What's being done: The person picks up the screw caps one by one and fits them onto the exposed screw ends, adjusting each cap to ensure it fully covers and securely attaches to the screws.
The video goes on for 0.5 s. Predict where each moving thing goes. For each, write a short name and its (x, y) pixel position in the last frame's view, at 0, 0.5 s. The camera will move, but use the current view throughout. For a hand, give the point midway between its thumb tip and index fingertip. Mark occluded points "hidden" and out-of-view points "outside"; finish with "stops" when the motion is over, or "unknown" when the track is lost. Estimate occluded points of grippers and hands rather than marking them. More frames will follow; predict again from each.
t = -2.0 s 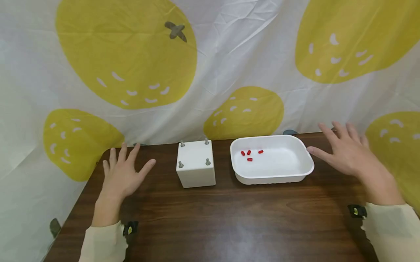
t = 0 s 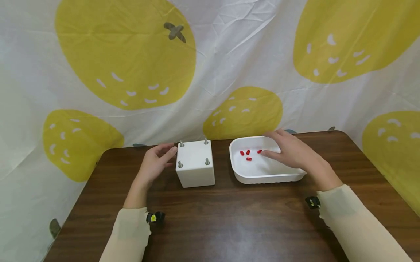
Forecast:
right hand: (262, 144) (255, 149)

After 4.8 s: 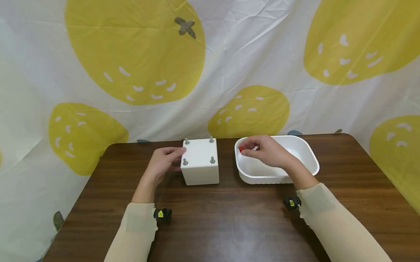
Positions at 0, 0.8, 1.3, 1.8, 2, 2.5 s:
small red screw cap: (241, 149) (229, 150) (220, 152) (215, 153) stops
right hand: (241, 151) (229, 152) (221, 154) (215, 155) stops

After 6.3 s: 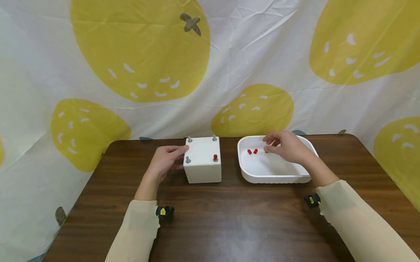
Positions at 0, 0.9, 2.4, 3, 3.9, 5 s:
small red screw cap: (266, 151) (268, 151) (268, 152) (259, 144) (240, 135) (220, 132)
right hand: (264, 145) (267, 151) (267, 153) (258, 145) (240, 138) (221, 135)

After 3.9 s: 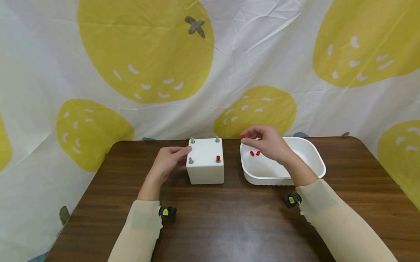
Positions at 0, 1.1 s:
small red screw cap: (243, 136) (223, 134)
right hand: (242, 140) (223, 136)

